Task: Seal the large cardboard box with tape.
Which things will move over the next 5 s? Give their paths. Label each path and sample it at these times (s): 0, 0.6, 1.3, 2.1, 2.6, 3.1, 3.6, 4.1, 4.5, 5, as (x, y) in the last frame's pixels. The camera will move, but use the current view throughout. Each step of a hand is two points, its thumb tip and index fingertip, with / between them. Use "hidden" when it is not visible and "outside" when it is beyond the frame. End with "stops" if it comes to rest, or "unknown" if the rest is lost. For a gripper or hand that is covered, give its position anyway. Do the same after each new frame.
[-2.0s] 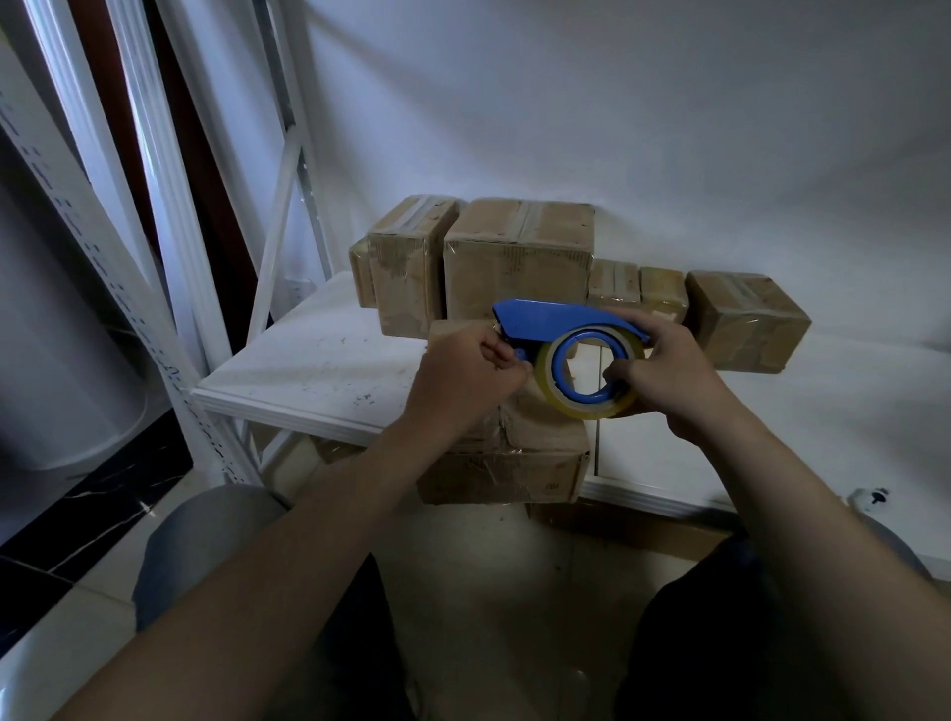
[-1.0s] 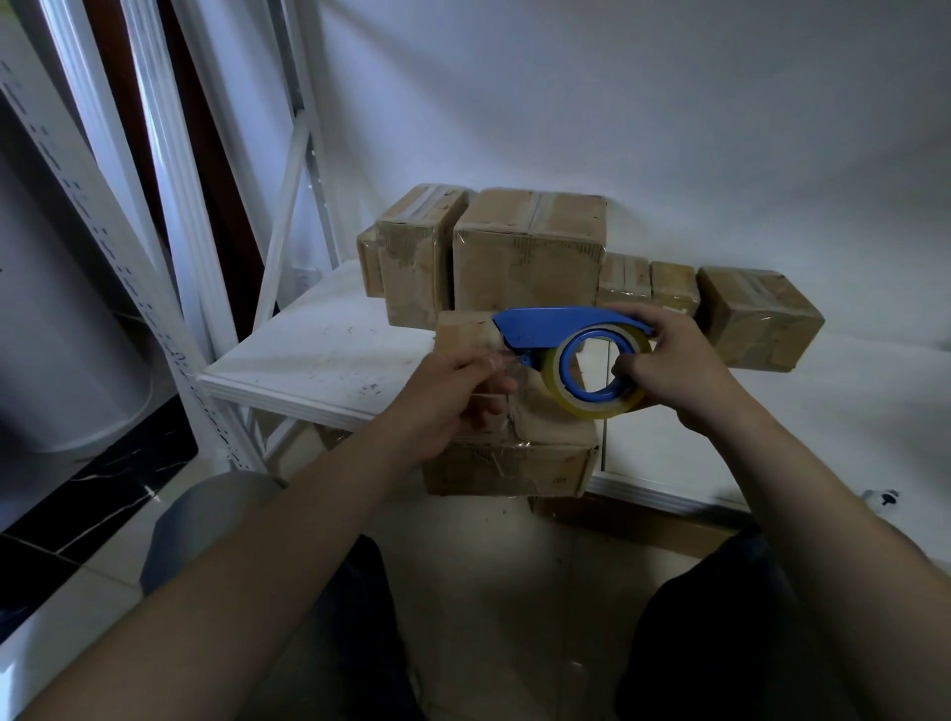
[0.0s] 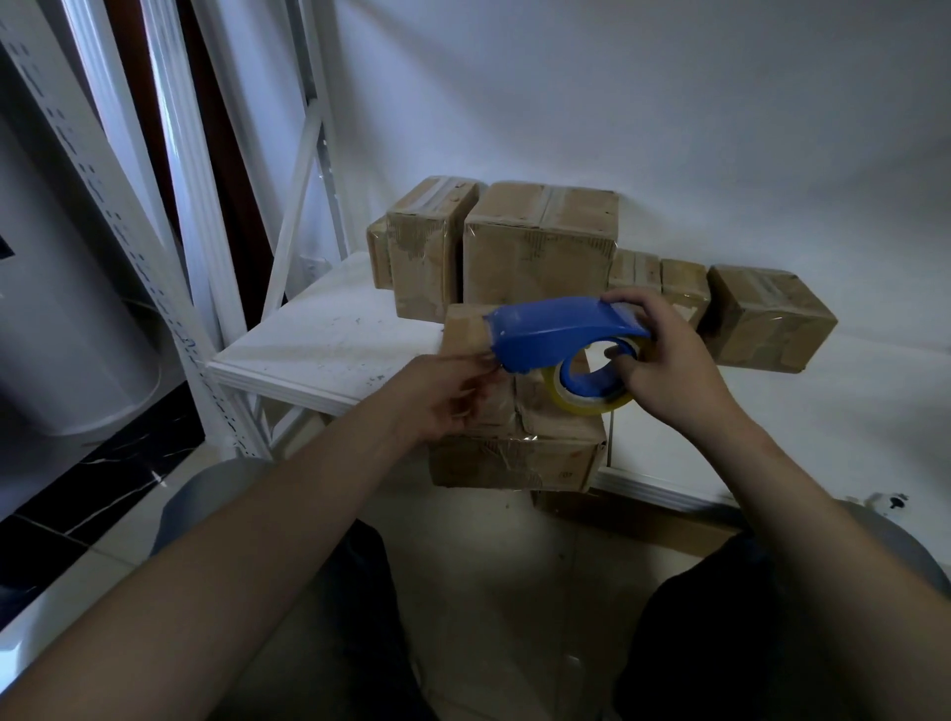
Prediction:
blue tape dispenser with tape roll: (576, 342) (590, 381) (625, 417) (611, 420) (612, 422) (627, 417) (684, 403) (673, 402) (665, 405) (677, 400)
flat rectangular cardboard box: (520, 406) (520, 406) (520, 406) (520, 406) (520, 406) (527, 393) (542, 387) (550, 382) (548, 378) (541, 380)
left hand: (500, 364)/(500, 369) (476, 384)/(472, 391) (393, 415)/(394, 423) (420, 418)/(428, 429) (472, 397)/(459, 369) (496, 397)/(478, 368) (497, 396)/(482, 369) (504, 395)/(484, 369) (551, 396)/(527, 352) (578, 390)/(565, 352)
right hand: (614, 361)/(601, 297) (641, 394)/(621, 326) (673, 435)/(647, 372) (659, 442)/(633, 377) (659, 443)/(635, 379) (677, 437)/(654, 374) (738, 415)/(708, 363) (721, 411)/(700, 361) (707, 416)/(688, 369) (721, 410)/(707, 360)

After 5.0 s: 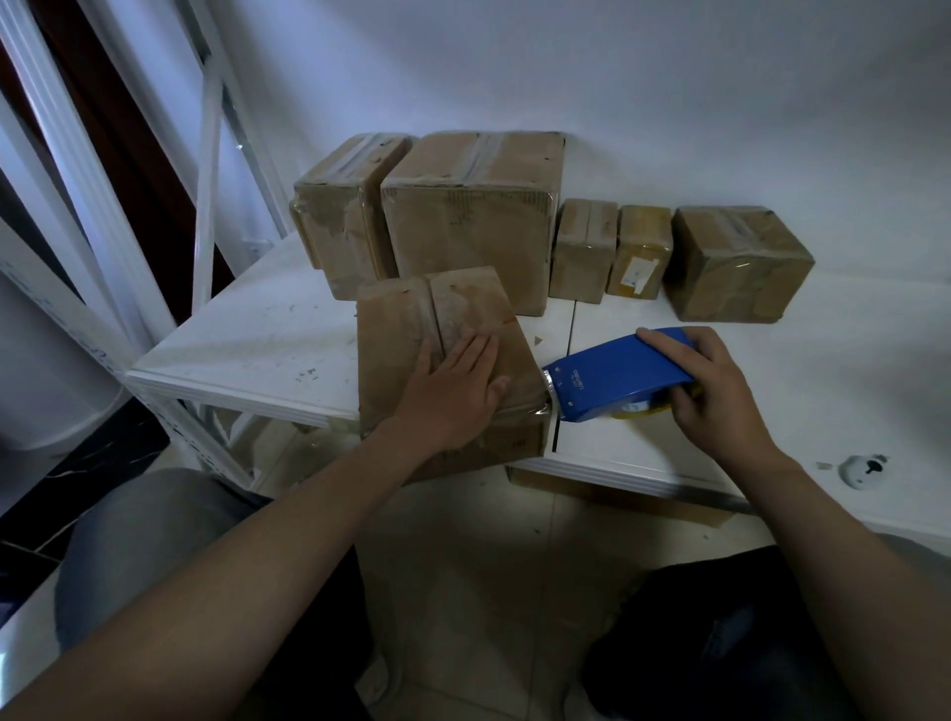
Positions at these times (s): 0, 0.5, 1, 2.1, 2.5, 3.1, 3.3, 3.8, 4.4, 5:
blue tape dispenser with tape roll: (618, 375) (656, 362) (615, 363) (624, 381) stops
left hand: (506, 373)/(494, 329) (503, 370)/(494, 328) (505, 372)/(494, 328) (454, 375)/(435, 335) (429, 383)/(414, 341) (463, 420)/(422, 341) (457, 431)/(425, 339) (405, 389)/(403, 332) (400, 314)/(383, 284) (390, 343)/(361, 313)
right hand: (669, 382)/(647, 327) (706, 372)/(680, 314) (638, 377)/(612, 323) (450, 362)/(472, 334) (490, 363)/(499, 320) (468, 369)/(468, 334) (465, 423)/(474, 346) (468, 412)/(477, 342) (503, 405)/(481, 350) (473, 431)/(479, 350)

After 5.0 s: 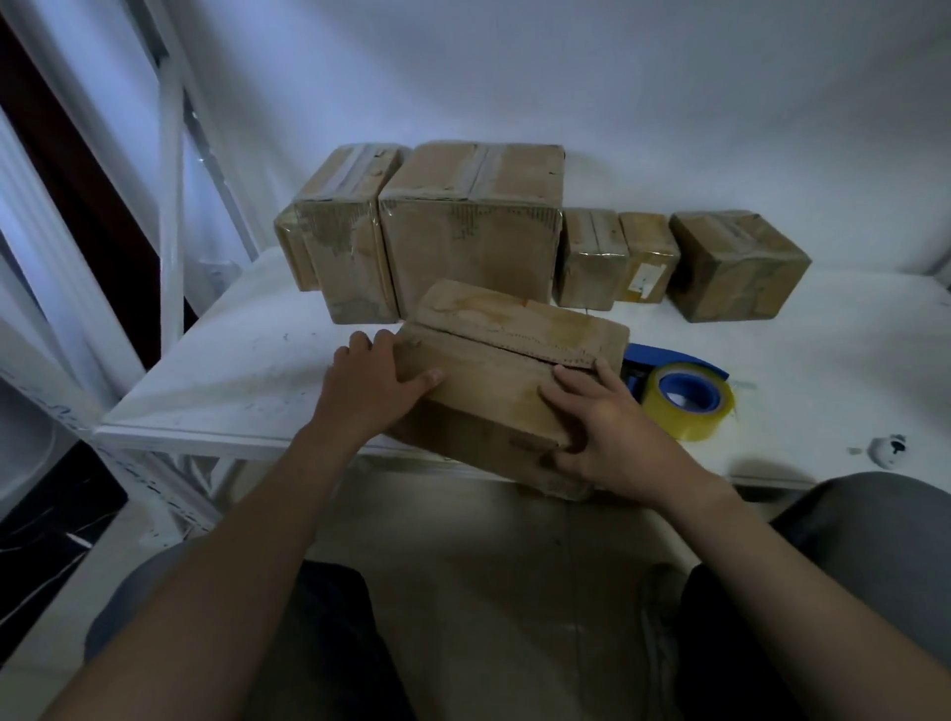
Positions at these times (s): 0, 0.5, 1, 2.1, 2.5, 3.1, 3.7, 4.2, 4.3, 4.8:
blue tape dispenser with tape roll: (681, 389) (681, 389) (678, 386) (580, 284) (530, 290) (501, 285) (460, 288) (490, 295) (506, 297) (511, 284)
flat rectangular cardboard box: (508, 384) (518, 369) (535, 358) (501, 376) stops
left hand: (440, 371)/(395, 340) (465, 368)/(436, 361) (567, 350)/(552, 320) (532, 265)/(518, 267) (494, 271)/(469, 284) (441, 260)/(433, 266) (419, 274)/(419, 283) (437, 296)/(433, 306) (420, 286)/(422, 298) (448, 272)/(440, 243)
right hand: (549, 458)/(541, 372) (605, 394)/(573, 344) (709, 388)/(704, 350) (605, 316)/(593, 246) (561, 322)/(544, 253) (529, 309)/(514, 254) (493, 312)/(477, 254) (528, 306)/(505, 246) (542, 304)/(519, 246) (546, 306)/(532, 259)

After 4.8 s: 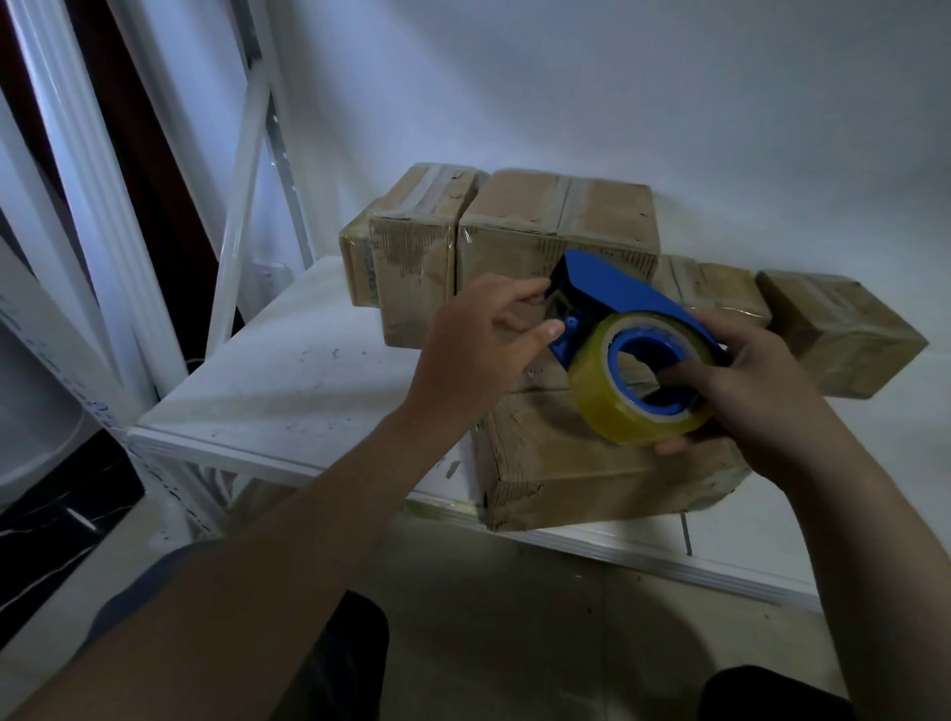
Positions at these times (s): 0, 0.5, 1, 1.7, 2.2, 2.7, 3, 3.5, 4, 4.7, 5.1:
blue tape dispenser with tape roll: (630, 345) (627, 362) (628, 375) (612, 368) (599, 373) (557, 389) (527, 387) (530, 393) (551, 421) (497, 439) (508, 468)
left hand: (552, 321)/(545, 286) (523, 328)/(513, 335) (483, 339)/(493, 344) (523, 325)/(534, 375) (507, 364)/(509, 379) (479, 346)/(475, 357) (475, 319)/(473, 324) (491, 329)/(491, 333) (485, 341)/(487, 344) (460, 316)/(463, 310) (471, 325)/(475, 324)
right hand: (659, 373)/(649, 316) (657, 384)/(641, 307) (658, 388)/(644, 317) (645, 381)/(629, 305) (635, 392)/(614, 318) (597, 425)/(592, 333) (553, 450)/(567, 342) (527, 464)/(562, 363) (566, 489)/(592, 384) (494, 528)/(528, 420) (503, 575)/(537, 447)

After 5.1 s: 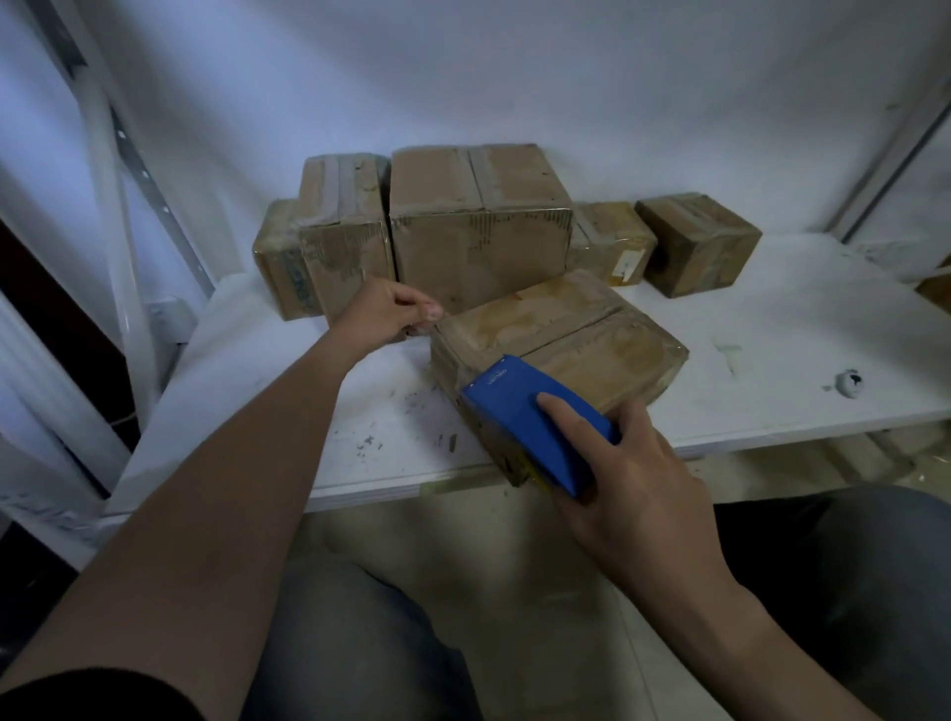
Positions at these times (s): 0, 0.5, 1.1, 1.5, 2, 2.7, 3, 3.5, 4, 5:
blue tape dispenser with tape roll: (535, 421) (499, 399) (501, 396) (498, 396) (499, 402) (539, 450) (546, 464) (545, 463) (573, 487) (607, 514)
flat rectangular cardboard box: (560, 363) (560, 363) (560, 363) (560, 363) (560, 363) (555, 363) (560, 364) (563, 368) (564, 370) (575, 379)
left hand: (437, 311)/(442, 309) (433, 305)/(438, 303) (421, 294)/(425, 291) (431, 324)/(438, 315) (439, 291)/(454, 295) (465, 314)/(477, 317) (468, 309)/(470, 311) (519, 341)/(527, 328) (517, 355)/(530, 345) (548, 372)/(562, 360)
right hand: (557, 502)/(556, 397) (506, 473)/(509, 372) (498, 469)/(506, 368) (490, 470)/(496, 369) (493, 464)/(499, 371) (550, 541)/(536, 434) (564, 555)/(553, 446) (572, 558)/(560, 447) (615, 588)/(598, 477) (656, 618)/(646, 504)

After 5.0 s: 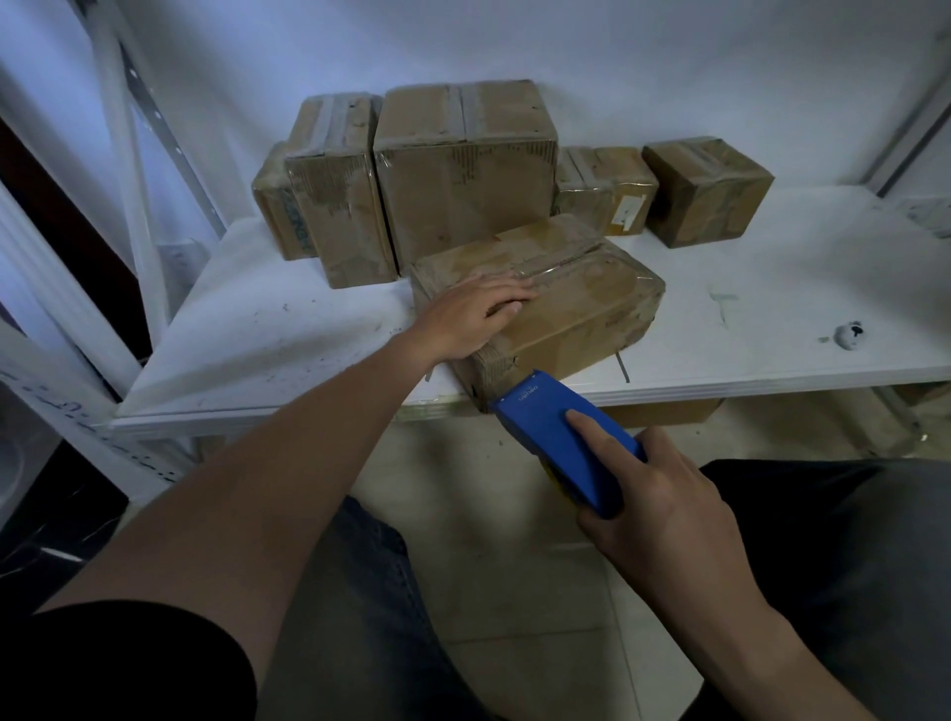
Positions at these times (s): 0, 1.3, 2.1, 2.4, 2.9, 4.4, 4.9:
blue tape dispenser with tape roll: (565, 440) (675, 316) (691, 318) (718, 316) stops
flat rectangular cardboard box: (538, 306) (569, 294) (608, 281) (574, 278) (525, 270) (526, 269) (545, 279)
left hand: (515, 300)/(533, 292) (562, 276)/(565, 268) (576, 266)/(568, 263) (500, 258)/(487, 261) (429, 268)/(429, 245) (455, 276)/(408, 261) (514, 345)/(454, 302)
right hand: (583, 521)/(581, 414) (733, 314)/(744, 271) (724, 304)/(742, 295) (618, 262)/(635, 241) (440, 288)/(453, 256) (471, 336)/(475, 290) (489, 305)/(473, 286)

